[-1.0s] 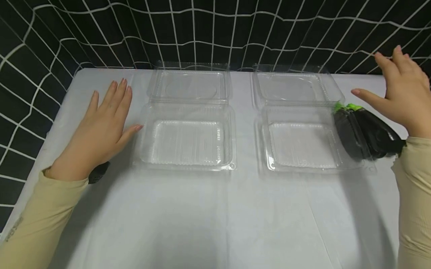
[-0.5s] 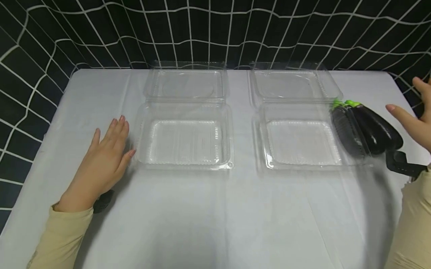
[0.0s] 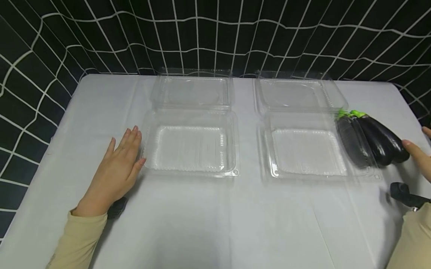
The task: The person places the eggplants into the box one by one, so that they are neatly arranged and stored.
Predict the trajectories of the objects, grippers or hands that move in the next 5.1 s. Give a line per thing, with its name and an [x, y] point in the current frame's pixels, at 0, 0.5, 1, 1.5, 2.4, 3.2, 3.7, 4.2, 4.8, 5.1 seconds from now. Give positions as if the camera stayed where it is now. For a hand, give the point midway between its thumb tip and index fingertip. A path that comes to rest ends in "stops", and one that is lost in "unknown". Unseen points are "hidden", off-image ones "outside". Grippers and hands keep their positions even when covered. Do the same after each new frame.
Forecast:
dark purple eggplant with green stem: [386, 136] [386, 136] [386, 134] [387, 133] [388, 131] [406, 126] hidden hidden [352, 89] [334, 88]

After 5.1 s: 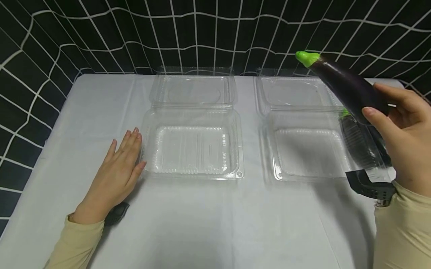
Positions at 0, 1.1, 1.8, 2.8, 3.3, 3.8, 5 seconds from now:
dark purple eggplant with green stem: [345, 86] [289, 100] [242, 121] [204, 157] [203, 163] [201, 163] [197, 163]
right hand: [364, 100] [312, 112] [270, 128] [230, 155] [224, 159] [223, 159] [231, 152]

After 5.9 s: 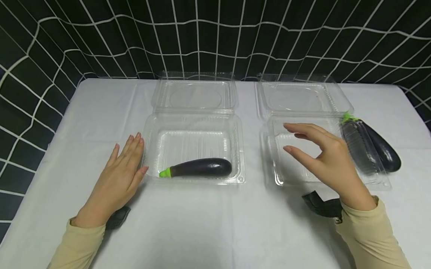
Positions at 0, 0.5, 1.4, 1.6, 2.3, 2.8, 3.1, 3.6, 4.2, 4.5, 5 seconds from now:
right hand: [289, 139] [328, 131] [379, 125] [390, 126] [398, 134] [400, 141] [392, 146] [385, 148] [383, 151] [383, 151] [390, 151]

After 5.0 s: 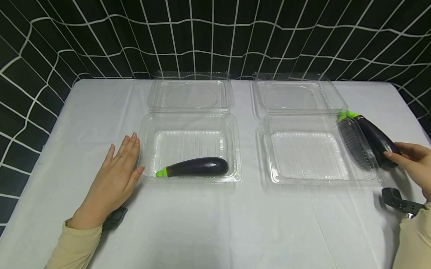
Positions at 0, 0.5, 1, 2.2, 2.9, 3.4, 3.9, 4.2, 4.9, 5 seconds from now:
dark purple eggplant with green stem: [375, 139] [381, 136] [390, 131] [369, 117] [339, 116] [324, 111] [308, 112] [294, 113] [271, 118] [267, 120]
right hand: [384, 147] [390, 147] [398, 141] [385, 129] [356, 129] [341, 125] [327, 125] [315, 125] [294, 129] [291, 130]

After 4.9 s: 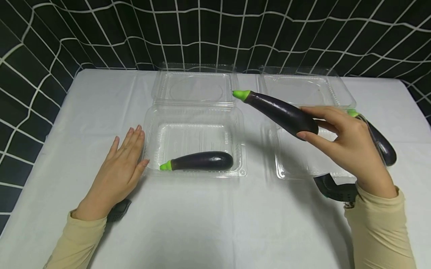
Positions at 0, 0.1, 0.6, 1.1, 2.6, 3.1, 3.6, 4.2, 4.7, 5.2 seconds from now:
dark purple eggplant with green stem: [279, 113] [276, 114] [265, 116] [253, 117] [211, 128] [204, 132] [203, 136] [203, 142] stops
right hand: [302, 125] [299, 125] [289, 126] [279, 127] [239, 132] [233, 135] [229, 137] [226, 140] [227, 141] [229, 138]

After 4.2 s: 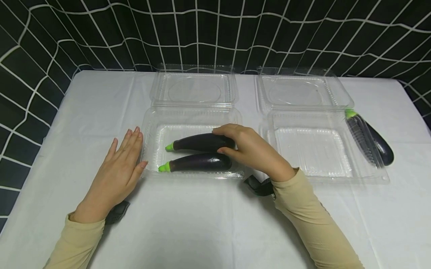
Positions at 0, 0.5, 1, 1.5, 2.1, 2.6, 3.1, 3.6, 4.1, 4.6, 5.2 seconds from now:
clear plastic clamshell box: [193, 120] [193, 120] [193, 120] [193, 120] [193, 120] [193, 120] [194, 121] [195, 121] [195, 119] [195, 115] [194, 110]
right hand: [225, 141] [226, 142] [228, 139] [244, 122] [246, 94] [246, 95] [246, 95] [245, 96] [246, 96] [246, 93] [248, 88]

